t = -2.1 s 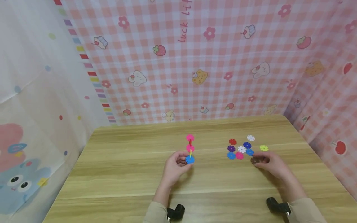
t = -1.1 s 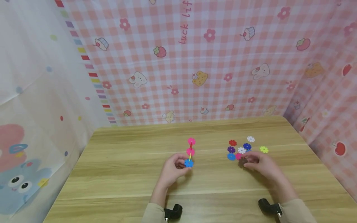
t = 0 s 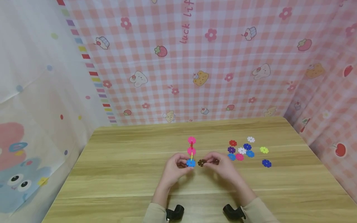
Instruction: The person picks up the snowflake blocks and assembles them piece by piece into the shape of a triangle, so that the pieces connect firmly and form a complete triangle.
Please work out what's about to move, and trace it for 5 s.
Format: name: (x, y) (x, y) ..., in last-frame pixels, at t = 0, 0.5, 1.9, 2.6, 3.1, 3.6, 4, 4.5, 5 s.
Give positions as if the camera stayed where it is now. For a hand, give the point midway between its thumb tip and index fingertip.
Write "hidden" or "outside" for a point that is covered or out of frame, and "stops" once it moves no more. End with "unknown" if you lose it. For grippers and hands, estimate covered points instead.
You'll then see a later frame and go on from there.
pink, red, yellow and blue snowflake block chain: (191, 152) (191, 152) (189, 153) (184, 151) (185, 151) (184, 151) (185, 151) (186, 150) (187, 148)
brown snowflake block: (201, 163) (197, 163) (195, 163) (191, 161) (192, 161) (192, 161) (193, 160) stops
light blue snowflake block: (232, 157) (232, 157) (232, 157) (232, 156) (231, 156) (232, 156) (228, 156) (206, 158) (201, 157)
right hand: (202, 160) (199, 161) (197, 161) (216, 153) (226, 153) (227, 154) (223, 152) (204, 155) (199, 154)

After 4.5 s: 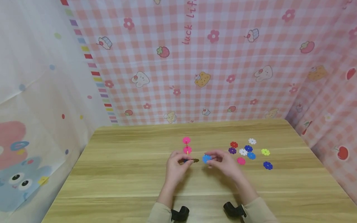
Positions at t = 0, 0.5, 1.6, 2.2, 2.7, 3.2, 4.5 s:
pink, red, yellow and blue snowflake block chain: (187, 151) (188, 149) (190, 150) (182, 146) stops
light blue snowflake block: (207, 159) (202, 158) (201, 159) (200, 160) (198, 160) stops
right hand: (205, 156) (200, 155) (200, 155) (199, 156) (200, 157) (221, 150) (237, 161)

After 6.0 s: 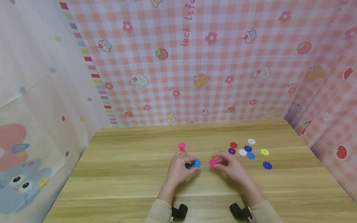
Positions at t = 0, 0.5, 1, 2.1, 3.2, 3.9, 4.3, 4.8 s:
pink snowflake block: (213, 162) (206, 163) (204, 162) (204, 161) (204, 160) (206, 159) (202, 161) (201, 163)
right hand: (210, 160) (204, 160) stops

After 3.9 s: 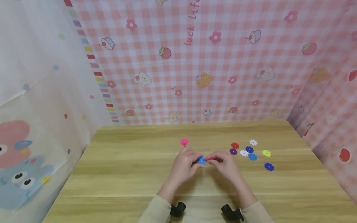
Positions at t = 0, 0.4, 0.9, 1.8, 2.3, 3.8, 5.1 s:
pink, red, yellow and blue snowflake block chain: (185, 144) (186, 146) (185, 148) (183, 151) (183, 152) (181, 151) (183, 148)
light blue snowflake block: (201, 161) (198, 163) (197, 164) (195, 166) (195, 167) (194, 162) hidden
pink snowflake block: (208, 159) (204, 161) (202, 163) (200, 165) (201, 166) (199, 162) (198, 160)
purple snowflake block: (233, 151) (233, 151) (233, 151) (233, 151) (233, 153) (227, 152) (204, 159)
right hand: (205, 158) (204, 161) (206, 160) (230, 149) (229, 150) (223, 149) (204, 157)

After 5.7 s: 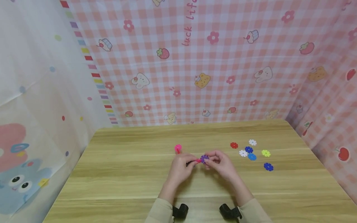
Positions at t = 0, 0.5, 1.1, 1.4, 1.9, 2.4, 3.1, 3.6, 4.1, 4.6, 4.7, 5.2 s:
pink, red, yellow and blue snowflake block chain: (178, 150) (178, 146) (177, 146) (177, 146) (175, 149) (173, 151) (173, 153) stops
purple snowflake block: (204, 159) (205, 158) (205, 159) (204, 157) (202, 159) (199, 161) (197, 163) (198, 163) stops
white snowflake block: (243, 153) (243, 153) (243, 153) (243, 153) (243, 153) (243, 153) (243, 153) (244, 153) (231, 156) (209, 162) (209, 163) (205, 163)
right hand: (204, 157) (204, 155) (204, 156) (204, 155) (203, 155) (216, 151) (237, 150) (238, 151) (228, 152) (209, 160) (208, 160) (205, 161)

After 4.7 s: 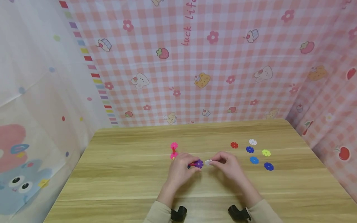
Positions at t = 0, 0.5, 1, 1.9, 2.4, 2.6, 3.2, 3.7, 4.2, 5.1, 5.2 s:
pink, red, yellow and blue snowflake block chain: (174, 155) (174, 156) (175, 157) (183, 157) (184, 159) (183, 160) (182, 162) stops
brown snowflake block: hidden hidden hidden (191, 168) (193, 170) (191, 171) (187, 174) (184, 176) stops
light blue snowflake block: hidden hidden hidden (197, 166) (199, 168) (197, 170) (193, 173) (190, 177) stops
pink snowflake block: (194, 165) (194, 166) (195, 166) (203, 165) (205, 167) (203, 169) (199, 173) (196, 178) stops
purple snowflake block: (199, 164) (199, 165) (200, 165) (209, 163) (212, 165) (209, 167) (205, 171) (202, 178) stops
white snowflake block: (209, 163) (205, 163) (205, 163) (215, 162) (218, 163) (216, 165) (212, 170) (209, 179) stops
left hand: (198, 162) (199, 163) (200, 163) (181, 144) (181, 145) (182, 146) (181, 147) stops
right hand: (208, 160) (205, 161) (205, 162) (215, 160) (217, 161) (215, 162) (210, 168) (223, 157) (247, 154) (249, 157) (249, 157)

